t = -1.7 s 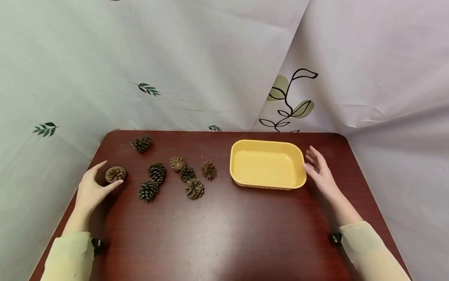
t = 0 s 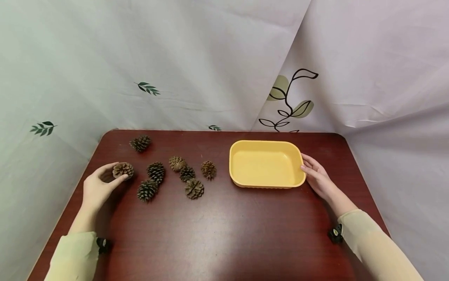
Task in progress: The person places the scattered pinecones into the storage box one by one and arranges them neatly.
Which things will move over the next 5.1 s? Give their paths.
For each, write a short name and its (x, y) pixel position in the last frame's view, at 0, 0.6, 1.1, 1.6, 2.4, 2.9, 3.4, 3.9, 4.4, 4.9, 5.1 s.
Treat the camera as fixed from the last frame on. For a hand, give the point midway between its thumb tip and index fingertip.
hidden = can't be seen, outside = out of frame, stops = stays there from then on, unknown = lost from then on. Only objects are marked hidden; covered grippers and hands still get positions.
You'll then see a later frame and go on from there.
round brown pinecone: (123, 170) (147, 162) (179, 160) (211, 160) (240, 166) (245, 172) (246, 174) stops
left hand: (115, 170) (140, 161) (174, 159) (207, 159) (240, 167) (246, 174) (246, 178) (244, 179) (243, 173) (229, 162) (222, 161)

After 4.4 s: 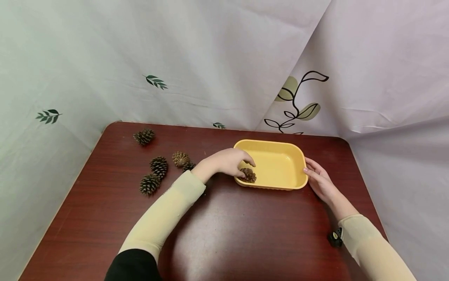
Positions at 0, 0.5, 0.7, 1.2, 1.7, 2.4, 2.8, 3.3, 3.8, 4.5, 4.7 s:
reddish-brown pinecone: (214, 168) (214, 168) (214, 168) (214, 168) (214, 166) (212, 166) (213, 165) (212, 163) (214, 158) (232, 152) (239, 152)
left hand: (247, 172) (233, 161) (227, 159) (213, 160) (211, 166) (212, 168) (212, 167) (212, 165) (213, 160) (231, 152) (239, 152)

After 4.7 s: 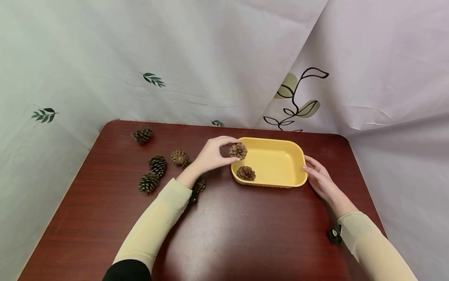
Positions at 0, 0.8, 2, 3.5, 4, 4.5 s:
reddish-brown pinecone: (238, 151) (263, 163) (264, 173) (258, 174) stops
left hand: (238, 151) (264, 164) (266, 176) (258, 176) (258, 175) (248, 166)

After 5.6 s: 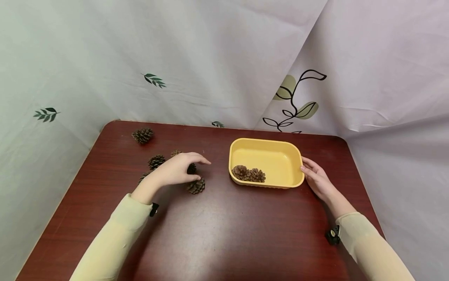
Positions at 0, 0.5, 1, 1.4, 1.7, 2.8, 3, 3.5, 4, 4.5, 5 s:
large open grey-brown pinecone: (196, 185) (196, 185) (196, 183) (196, 183) (196, 184) (207, 175) (212, 172) (229, 164) (249, 163) (267, 166) (276, 170)
left hand: (200, 172) (195, 180) (192, 184) (192, 184) (192, 184) (204, 175) (210, 171) (227, 163) (248, 163) (267, 166) (277, 170)

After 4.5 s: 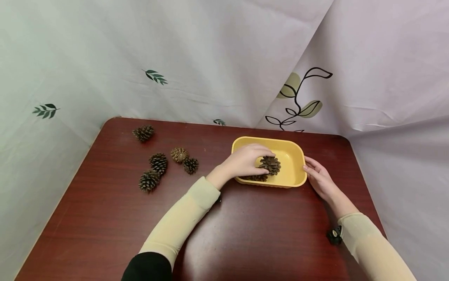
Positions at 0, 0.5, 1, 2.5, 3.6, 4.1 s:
large open grey-brown pinecone: (270, 165) (279, 170) (278, 173) (274, 175) stops
left hand: (270, 165) (280, 170) (279, 175) (274, 176) (266, 169) (248, 161)

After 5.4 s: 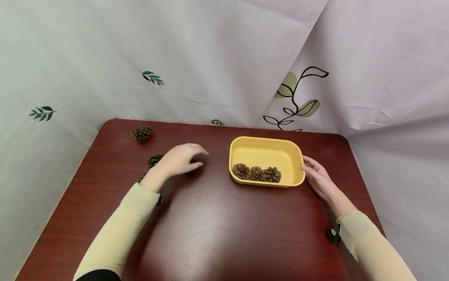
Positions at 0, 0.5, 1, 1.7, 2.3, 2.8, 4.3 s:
small dark pinecone: (189, 165) (189, 165) (190, 162) (190, 164) (193, 162) (199, 160) (245, 148)
left hand: (201, 160) (194, 162) (191, 164) (191, 165) (194, 164) (201, 160) (248, 149)

